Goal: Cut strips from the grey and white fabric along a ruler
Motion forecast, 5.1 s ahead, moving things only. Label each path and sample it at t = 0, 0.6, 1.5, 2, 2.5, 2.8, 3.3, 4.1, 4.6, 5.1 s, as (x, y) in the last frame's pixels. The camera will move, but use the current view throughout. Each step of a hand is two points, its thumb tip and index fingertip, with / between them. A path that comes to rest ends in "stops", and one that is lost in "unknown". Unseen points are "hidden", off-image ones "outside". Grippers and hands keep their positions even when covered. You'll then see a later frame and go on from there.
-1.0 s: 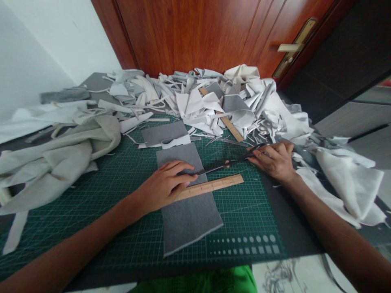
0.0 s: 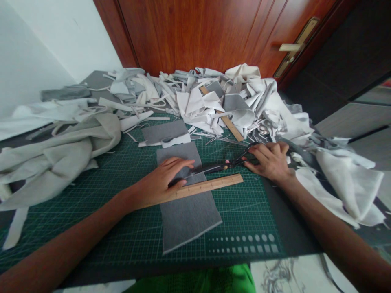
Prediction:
black scissors: (226, 166) (228, 164) (230, 164) (223, 167) (219, 167) (219, 167) (219, 167) (219, 168) (219, 168) (213, 170)
left hand: (186, 180)/(195, 164) (186, 180)/(196, 159) (186, 180)/(196, 160) (186, 180)/(193, 158) (187, 180)/(200, 168) (187, 179)/(201, 170) (186, 179)/(202, 170) (186, 180)/(202, 174) (186, 183)/(198, 160) (184, 185)/(193, 155)
right hand: (244, 159)/(246, 152) (246, 159)/(249, 149) (247, 160)/(250, 147) (240, 162)/(241, 149) (240, 160)/(237, 151) (241, 159)/(238, 152) (241, 158)/(238, 152) (242, 159)/(238, 153) (241, 158)/(239, 153) (233, 164)/(234, 154)

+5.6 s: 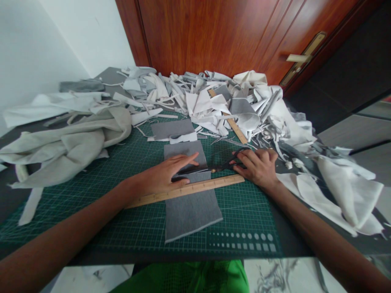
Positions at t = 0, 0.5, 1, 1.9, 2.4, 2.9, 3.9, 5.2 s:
black scissors: (214, 169) (213, 169) (213, 170) (212, 169) (212, 169) (205, 169) (198, 170) (195, 172)
left hand: (189, 181)/(199, 155) (187, 171)/(201, 158) (189, 175)/(202, 168) (187, 187)/(196, 153) (182, 192)/(194, 152) (175, 165)/(192, 151) (183, 170)/(195, 169) (180, 169)/(192, 170)
right hand: (233, 162)/(235, 155) (237, 163)/(234, 158) (239, 163)/(235, 159) (230, 165)/(233, 156) (230, 165)/(231, 154) (223, 166)/(224, 154) (222, 165)/(218, 158) (218, 165)/(217, 154)

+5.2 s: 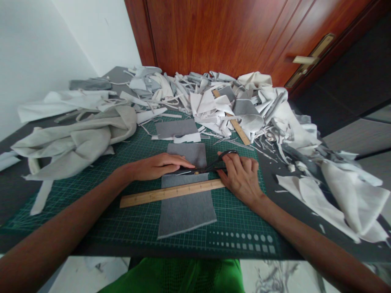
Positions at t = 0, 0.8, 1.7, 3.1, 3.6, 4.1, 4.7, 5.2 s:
black scissors: (197, 171) (194, 173) (196, 173) (240, 142) (233, 145) stops
wooden ruler: (178, 191) (178, 191) (178, 191) (178, 191) (178, 191) (178, 191) (178, 191) (180, 171)
large grey fabric piece: (186, 206) (186, 206) (186, 206) (186, 206) (186, 206) (186, 206) (189, 205) (189, 164)
small grey fabric piece: hidden hidden (189, 154) (189, 154) (186, 156) (187, 156) (184, 141) (184, 141)
left hand: (182, 167)/(194, 169) (182, 172)/(194, 172) (183, 175)/(195, 177) (184, 173)/(196, 173) (178, 158)/(181, 144) (172, 154)/(174, 147) (189, 180)/(188, 182) (171, 162)/(180, 165)
right hand: (220, 165)/(219, 154) (216, 171)/(218, 160) (221, 172)/(217, 165) (253, 150)/(261, 138) (246, 152)/(249, 143) stops

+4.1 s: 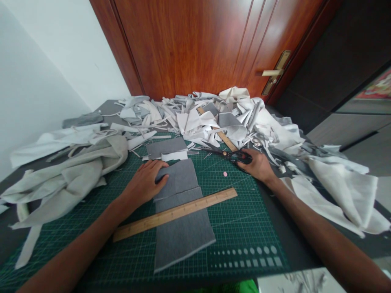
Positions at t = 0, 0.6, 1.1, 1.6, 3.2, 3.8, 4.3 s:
wooden ruler: (177, 212) (177, 212) (174, 191) (179, 194) stops
large grey fabric piece: (182, 230) (182, 232) (175, 191) hidden (112, 139) (117, 136) (117, 136)
small grey fabric piece: (178, 177) (170, 166) (170, 166) (170, 166) hidden hidden hidden
small pale fabric scrap: hidden hidden hidden hidden hidden (143, 134) (123, 98)
left hand: (166, 175)/(168, 168) (184, 200)/(184, 202) (163, 186)/(173, 186) unknown

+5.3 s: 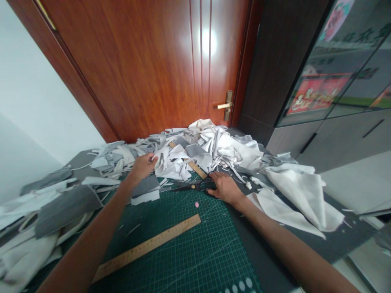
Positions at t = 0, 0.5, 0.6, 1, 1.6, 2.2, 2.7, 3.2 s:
black scissors: (194, 186) (192, 195) (192, 195) (192, 195) (192, 195) (193, 194) (194, 190) (194, 190)
grey fabric strip: (195, 151) (195, 151) (195, 151) (195, 151) (200, 152) (132, 147) (115, 217) (116, 162)
left hand: (156, 159)/(157, 160) (192, 157)/(190, 149) (194, 154)/(190, 147) (197, 150)/(195, 149) (195, 157)/(198, 153) (133, 106)/(134, 109) (138, 179)/(136, 177) (105, 157)/(90, 149)

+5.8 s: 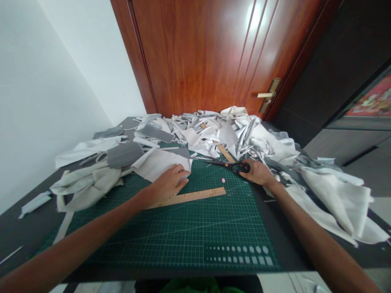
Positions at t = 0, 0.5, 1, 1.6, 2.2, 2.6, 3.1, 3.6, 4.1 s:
wooden ruler: (176, 199) (176, 199) (176, 199) (194, 216) (232, 193) (216, 203) (215, 198) (214, 198) (214, 194)
white fabric piece: (159, 165) (163, 168) (162, 166) (166, 172) (205, 205) (195, 210) (184, 213) stops
left hand: (187, 180)/(191, 177) (170, 194)/(183, 187) (173, 189)/(179, 189) (179, 190)/(178, 194) (212, 195)/(215, 185) (189, 194)/(194, 182) (167, 180)/(168, 185) (163, 173)/(168, 164) (205, 203)/(217, 196)
right hand: (240, 172)/(240, 166) (244, 172)/(243, 166) (212, 198)/(206, 181) (237, 221)/(234, 227) (246, 241)/(244, 212) (229, 236)/(224, 211) (231, 233)/(223, 208) (229, 233)/(222, 211) (228, 227)/(223, 211)

